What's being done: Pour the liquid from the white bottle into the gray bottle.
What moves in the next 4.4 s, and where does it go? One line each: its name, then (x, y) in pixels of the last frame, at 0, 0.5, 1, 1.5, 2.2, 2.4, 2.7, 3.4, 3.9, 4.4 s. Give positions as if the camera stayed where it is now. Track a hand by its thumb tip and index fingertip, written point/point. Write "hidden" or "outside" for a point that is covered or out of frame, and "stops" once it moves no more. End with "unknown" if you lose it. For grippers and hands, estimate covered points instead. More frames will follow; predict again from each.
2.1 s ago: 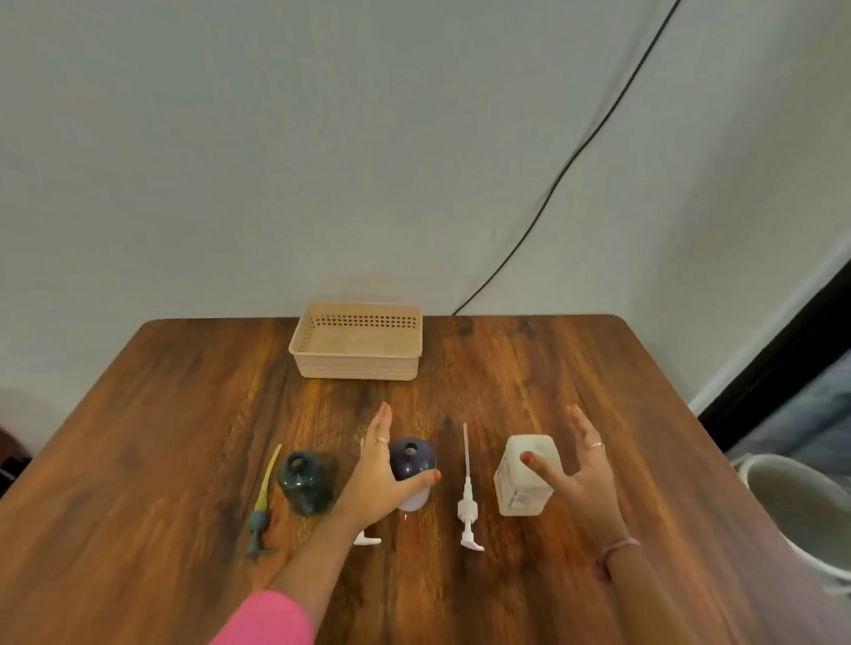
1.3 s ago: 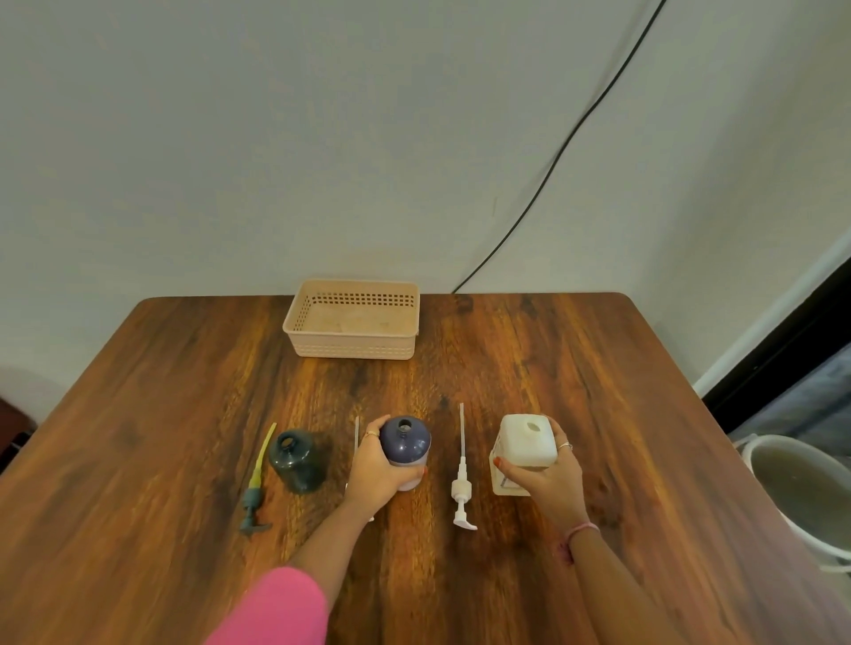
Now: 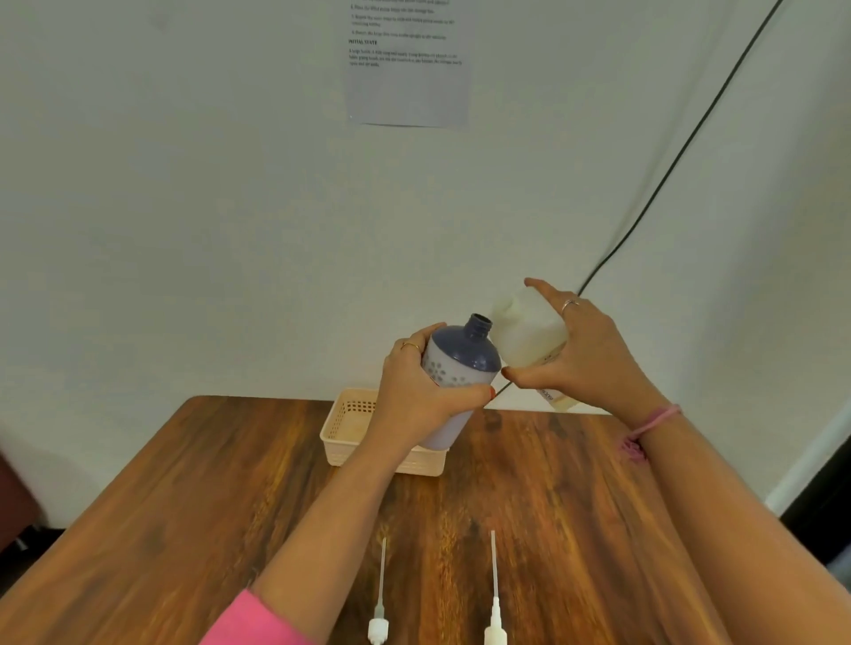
white square plastic bottle: (543, 339) (533, 309) stops
gray bottle with dark top: (456, 379) (449, 363) (449, 362) (447, 364) (449, 368) (449, 369) (447, 370) stops
right hand: (507, 371)/(524, 277) (506, 355)/(516, 253) (511, 350)/(515, 247) (512, 351)/(512, 246) (516, 350)/(513, 247) (516, 351)/(513, 248) stops

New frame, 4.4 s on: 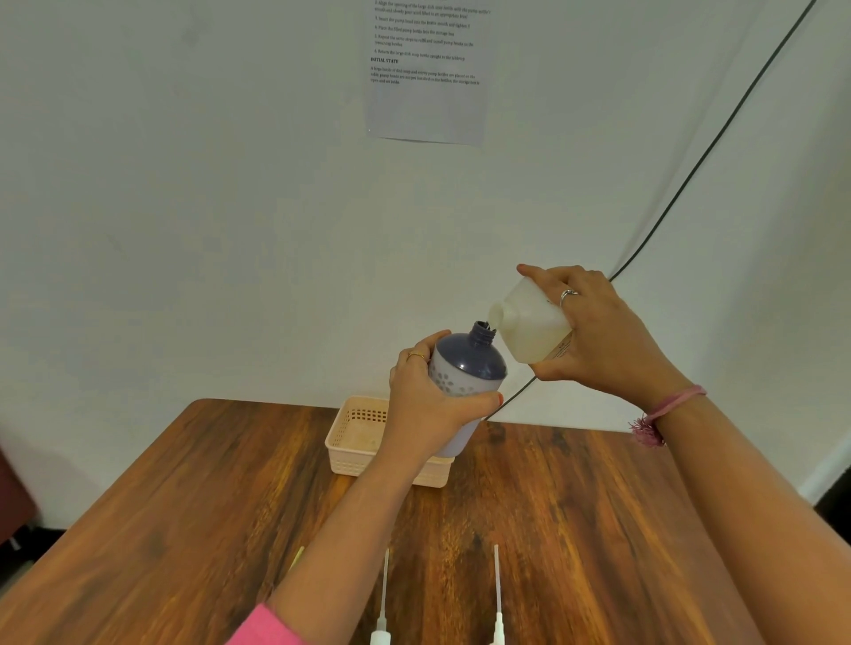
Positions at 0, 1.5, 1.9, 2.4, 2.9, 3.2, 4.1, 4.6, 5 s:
white square plastic bottle: (552, 321) (550, 319) (549, 320) (548, 319) (548, 319) (549, 318) (552, 324) (547, 346) (557, 379)
gray bottle with dark top: (461, 386) (463, 386) (462, 386) (458, 387) (457, 388) (457, 390) (461, 391) (466, 397) (472, 414)
left hand: (502, 399)/(454, 333) (501, 399)/(454, 334) (500, 400)/(452, 335) (499, 402)/(450, 335) (499, 402)/(448, 336) (500, 403)/(449, 338) (502, 405)/(454, 338) (506, 410)/(456, 347) (503, 432)/(463, 371)
right hand: (534, 367)/(525, 267) (534, 367)/(523, 269) (534, 367)/(521, 270) (531, 368)/(518, 272) (531, 368)/(517, 270) (532, 368)/(518, 270) (534, 372)/(523, 274) (528, 387)/(528, 290) (531, 412)/(556, 324)

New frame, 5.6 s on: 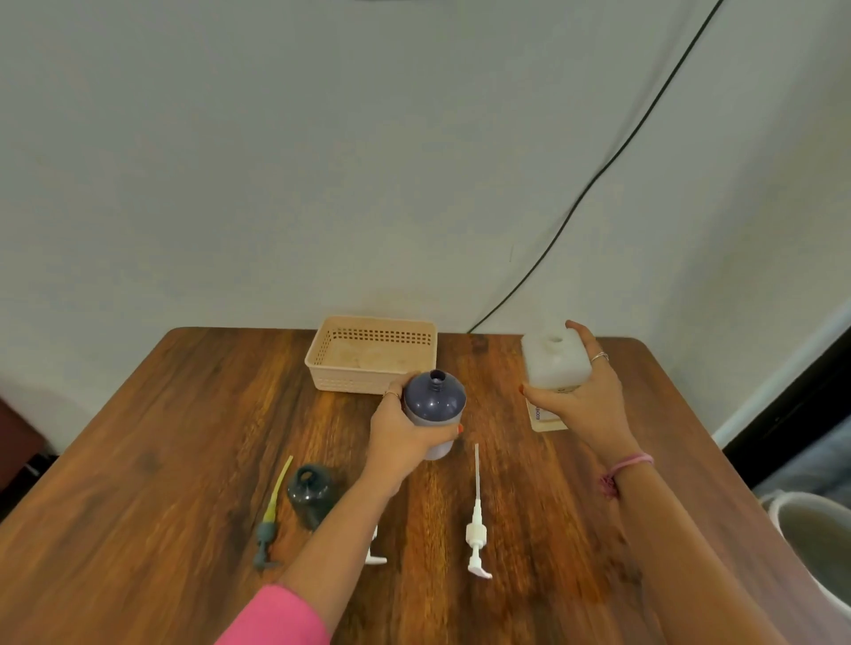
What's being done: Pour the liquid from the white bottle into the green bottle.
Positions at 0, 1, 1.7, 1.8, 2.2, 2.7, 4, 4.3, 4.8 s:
white square plastic bottle: (556, 376) (553, 443) (512, 424) (505, 422) (466, 406) (415, 333) (378, 181) (378, 174) (375, 167)
gray bottle with dark top: (433, 412) (425, 485) (422, 477) stops
green translucent bottle: (312, 495) (312, 495) (312, 495) (312, 495) (308, 485) (317, 337) (286, 233) (285, 233) (277, 233)
left hand: (463, 432)/(424, 377) (457, 512)/(412, 461) (337, 497)/(274, 441) (337, 508)/(279, 452) (329, 500)/(294, 460) (342, 363)/(304, 313) (324, 259)/(269, 201) (323, 259)/(268, 201) (315, 259)/(259, 202)
right hand: (522, 392)/(564, 327) (521, 454)/(563, 398) (483, 436)/(522, 381) (475, 432)/(514, 376) (437, 417)/(474, 362) (383, 350)/(418, 280) (364, 230)/(349, 118) (367, 224)/(345, 112) (365, 220)/(336, 106)

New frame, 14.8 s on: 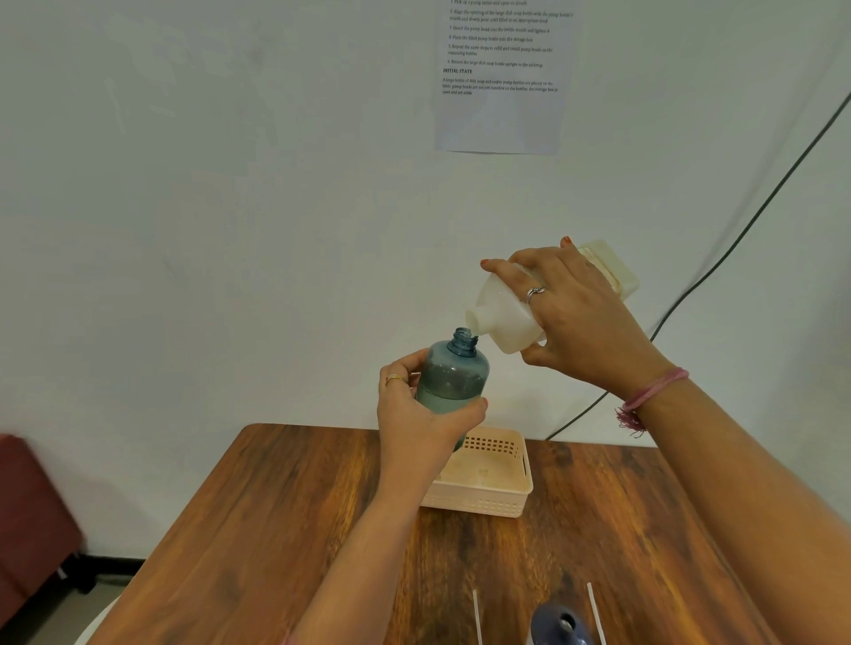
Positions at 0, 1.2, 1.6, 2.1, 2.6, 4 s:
white square plastic bottle: (545, 297) (543, 295) (542, 298) (543, 299) (545, 307) (582, 479)
green translucent bottle: (452, 382) (451, 383) (450, 385) (451, 387) (453, 389) (439, 577)
left hand: (490, 404)/(436, 349) (488, 405)/(433, 351) (487, 407)/(433, 354) (488, 409)/(434, 355) (489, 413)/(434, 359) (464, 602)/(425, 549)
right hand: (524, 346)/(494, 260) (525, 345)/(491, 261) (524, 346)/(490, 264) (525, 347)/(491, 265) (526, 355)/(497, 268) (555, 495)/(597, 423)

